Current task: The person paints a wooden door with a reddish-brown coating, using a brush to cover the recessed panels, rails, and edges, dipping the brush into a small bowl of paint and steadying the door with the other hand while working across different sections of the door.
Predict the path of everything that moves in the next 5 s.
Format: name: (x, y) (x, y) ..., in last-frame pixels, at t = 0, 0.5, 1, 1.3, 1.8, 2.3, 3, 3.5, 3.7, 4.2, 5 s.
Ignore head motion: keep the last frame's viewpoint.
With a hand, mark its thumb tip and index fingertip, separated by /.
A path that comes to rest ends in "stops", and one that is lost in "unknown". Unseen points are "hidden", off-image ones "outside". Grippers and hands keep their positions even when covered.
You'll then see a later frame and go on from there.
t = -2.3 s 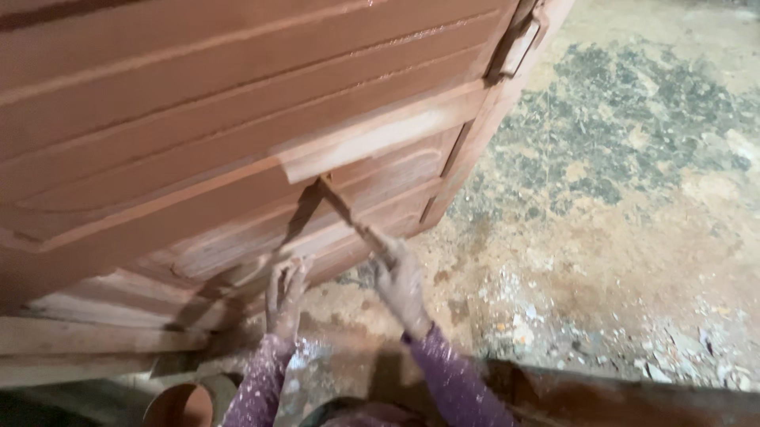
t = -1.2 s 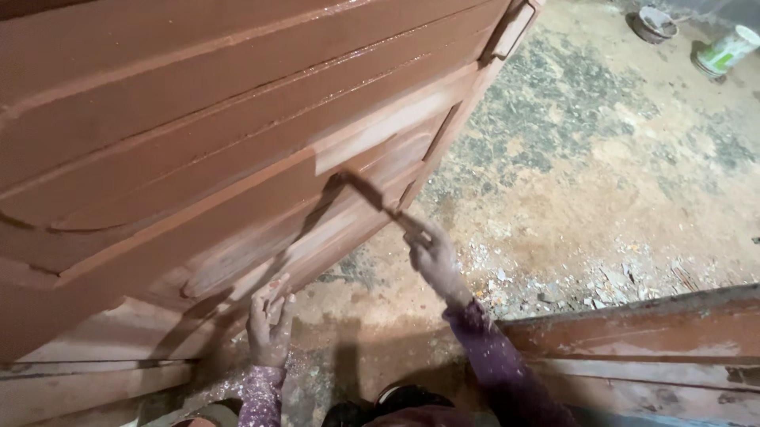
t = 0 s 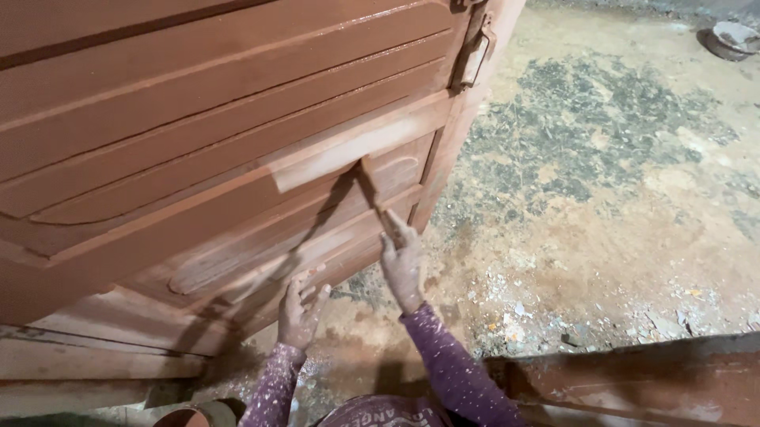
wooden-handled paintbrush: (376, 204) (375, 203) (368, 210) (398, 199) (368, 211) (407, 193) (413, 189) (316, 231) (292, 248) (410, 191) (306, 238)
left hand: (326, 288)/(312, 270) (339, 243)/(339, 217) (342, 238)/(347, 208) (343, 248)/(351, 204) (343, 252)/(337, 217) (348, 255)/(353, 204) (352, 251)/(354, 203) (329, 264)/(315, 236) (311, 268)/(290, 246) (308, 273)/(287, 244) (285, 266)/(275, 249)
right hand: (383, 237)/(390, 213) (390, 234)/(391, 212) (379, 241)/(384, 216) (408, 227)/(411, 206) (385, 245)/(386, 220) (416, 223)/(421, 204) (421, 221)/(426, 201) (337, 266)/(337, 239) (323, 281)/(315, 254) (416, 224)/(422, 202) (333, 272)/(331, 248)

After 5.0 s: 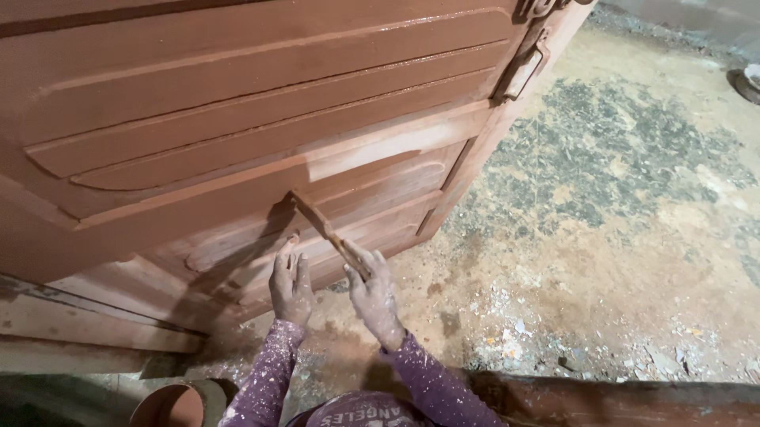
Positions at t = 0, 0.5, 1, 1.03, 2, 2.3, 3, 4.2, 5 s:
wooden-handled paintbrush: (328, 231) (430, 199) (356, 216) (350, 219) (396, 204) (344, 223) (434, 194) (410, 200) (329, 227)
left hand: (303, 257)/(295, 239) (301, 260)/(286, 239) (291, 261)/(279, 240) (291, 260)/(279, 239) (314, 257)/(299, 236) (314, 258)/(306, 240) (336, 256)/(322, 232) (307, 259)/(295, 241) (285, 268)/(273, 250)
right hand: (350, 269)/(351, 245) (432, 232)/(442, 211) (368, 250)/(370, 228) (364, 253)/(365, 230) (400, 236)/(408, 213) (359, 257)/(361, 233) (434, 228)/(444, 206) (413, 230)/(421, 208) (352, 257)/(349, 236)

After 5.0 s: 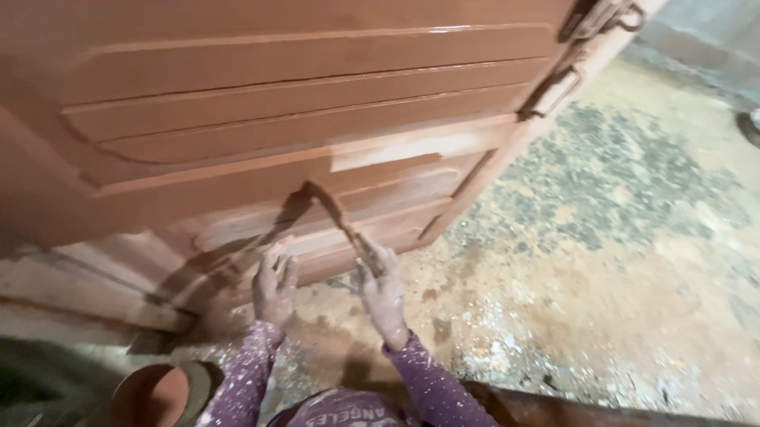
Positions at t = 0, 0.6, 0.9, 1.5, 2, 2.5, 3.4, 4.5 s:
wooden-handled paintbrush: (343, 223) (446, 200) (426, 204) (366, 215) (407, 207) (412, 205) (455, 201) (457, 200)
left hand: (293, 260)/(282, 240) (318, 260)/(307, 235) (324, 263)/(311, 237) (315, 247)/(303, 221) (307, 245)/(297, 225) (298, 249)/(288, 228) (322, 249)/(305, 219) (317, 244)/(302, 220)
right hand: (362, 256)/(362, 234) (442, 233)/(454, 214) (426, 240)/(435, 220) (370, 249)/(379, 228) (413, 239)/(423, 216) (416, 236)/(426, 215) (450, 235)/(462, 214) (452, 231)/(465, 212)

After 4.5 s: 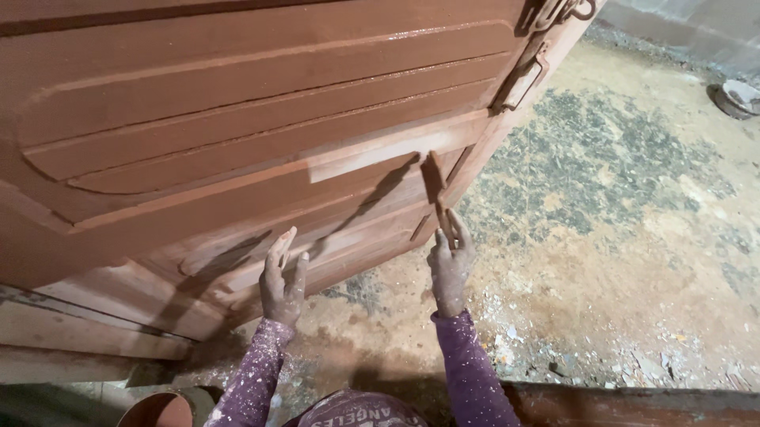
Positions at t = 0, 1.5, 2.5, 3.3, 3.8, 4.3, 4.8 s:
wooden-handled paintbrush: (439, 199) (372, 211) (418, 200) (431, 201) (352, 222) (409, 202) (361, 216)
left hand: (303, 258)/(287, 234) (287, 262)/(274, 240) (289, 267)/(277, 245) (295, 270)/(281, 247) (296, 266)/(285, 244) (290, 266)/(276, 243) (286, 267)/(273, 244)
right hand: (438, 231)/(448, 211) (386, 244)/(391, 220) (426, 234)/(434, 212) (434, 235)/(442, 215) (367, 258)/(368, 231) (420, 235)/(427, 215) (373, 250)/(377, 225)

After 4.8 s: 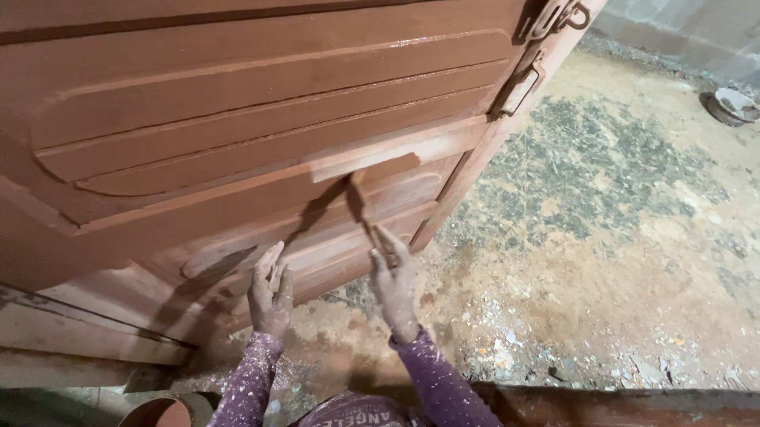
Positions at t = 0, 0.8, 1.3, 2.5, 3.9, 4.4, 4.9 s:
wooden-handled paintbrush: (362, 219) (429, 200) (342, 226) (326, 235) (361, 218) (407, 203) (327, 232)
left hand: (288, 270)/(276, 247) (292, 267)/(280, 246) (301, 267)/(288, 245) (304, 265)/(290, 245) (291, 268)/(278, 245) (294, 268)/(281, 246) (302, 266)/(288, 245)
right hand: (374, 253)/(378, 228) (430, 234)/(441, 213) (360, 265)/(360, 241) (347, 269)/(346, 246) (380, 249)/(383, 228) (413, 233)/(420, 214) (351, 264)/(349, 243)

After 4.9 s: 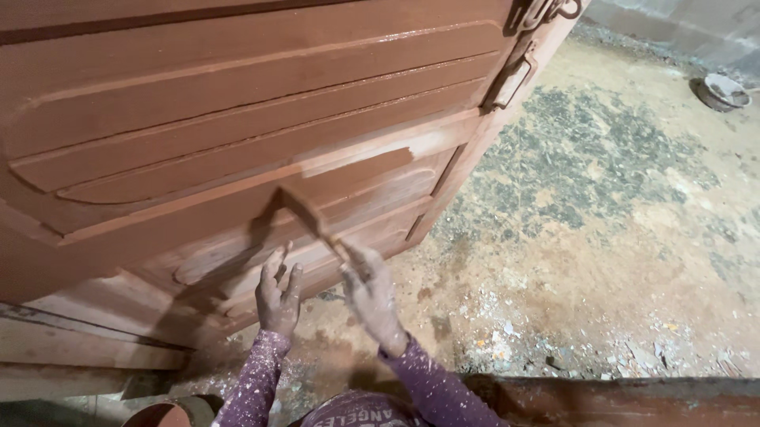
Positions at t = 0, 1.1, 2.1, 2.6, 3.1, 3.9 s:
wooden-handled paintbrush: (321, 231) (344, 217) (334, 223) (368, 200) (356, 211) (290, 235)
right hand: (346, 263)/(344, 242) (365, 253)/(364, 230) (359, 258)/(359, 233) (379, 241)/(386, 216) (375, 244)/(377, 219) (329, 272)/(321, 251)

